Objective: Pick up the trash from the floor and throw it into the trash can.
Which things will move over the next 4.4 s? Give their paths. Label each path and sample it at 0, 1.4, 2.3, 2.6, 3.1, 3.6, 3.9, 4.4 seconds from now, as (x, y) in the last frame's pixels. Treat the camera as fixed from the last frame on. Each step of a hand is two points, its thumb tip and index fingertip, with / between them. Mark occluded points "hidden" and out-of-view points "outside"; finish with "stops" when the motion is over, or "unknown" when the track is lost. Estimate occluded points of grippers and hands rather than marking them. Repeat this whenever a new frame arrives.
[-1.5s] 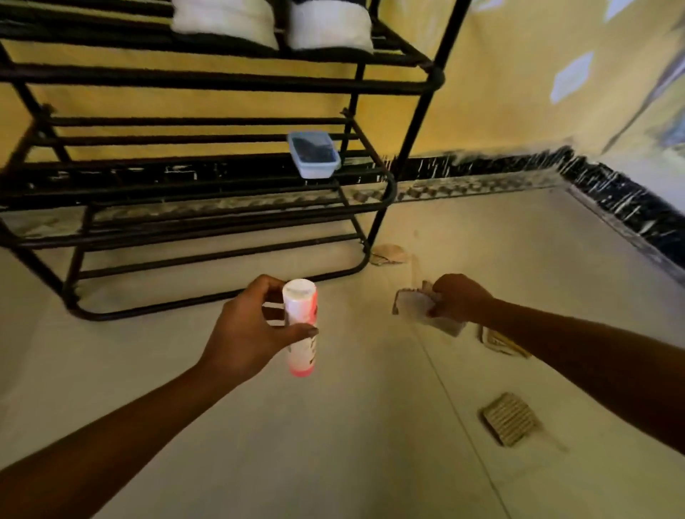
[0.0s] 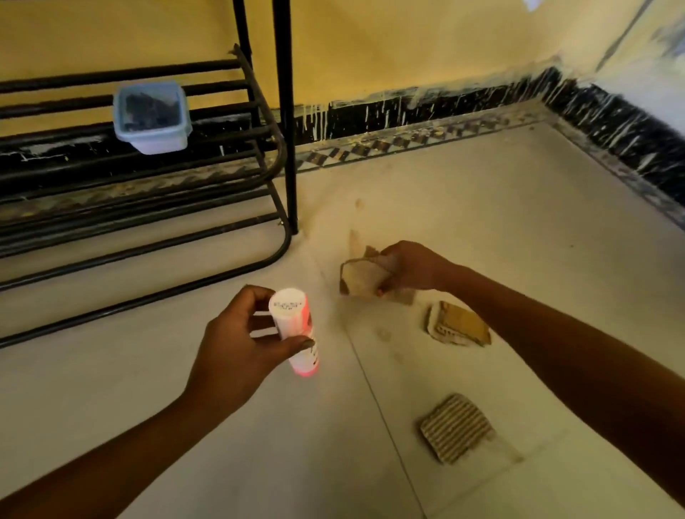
pink and white bottle: (295, 330) (283, 371) hidden hidden hidden hidden outside outside
grey cardboard scrap: (383, 287) (391, 391) (554, 419) hidden hidden hidden outside outside
left hand: (310, 340)/(288, 302) (302, 388)/(273, 345) unknown
right hand: (377, 294)/(379, 270) (400, 392)/(399, 346) (486, 448)/(537, 377) unknown

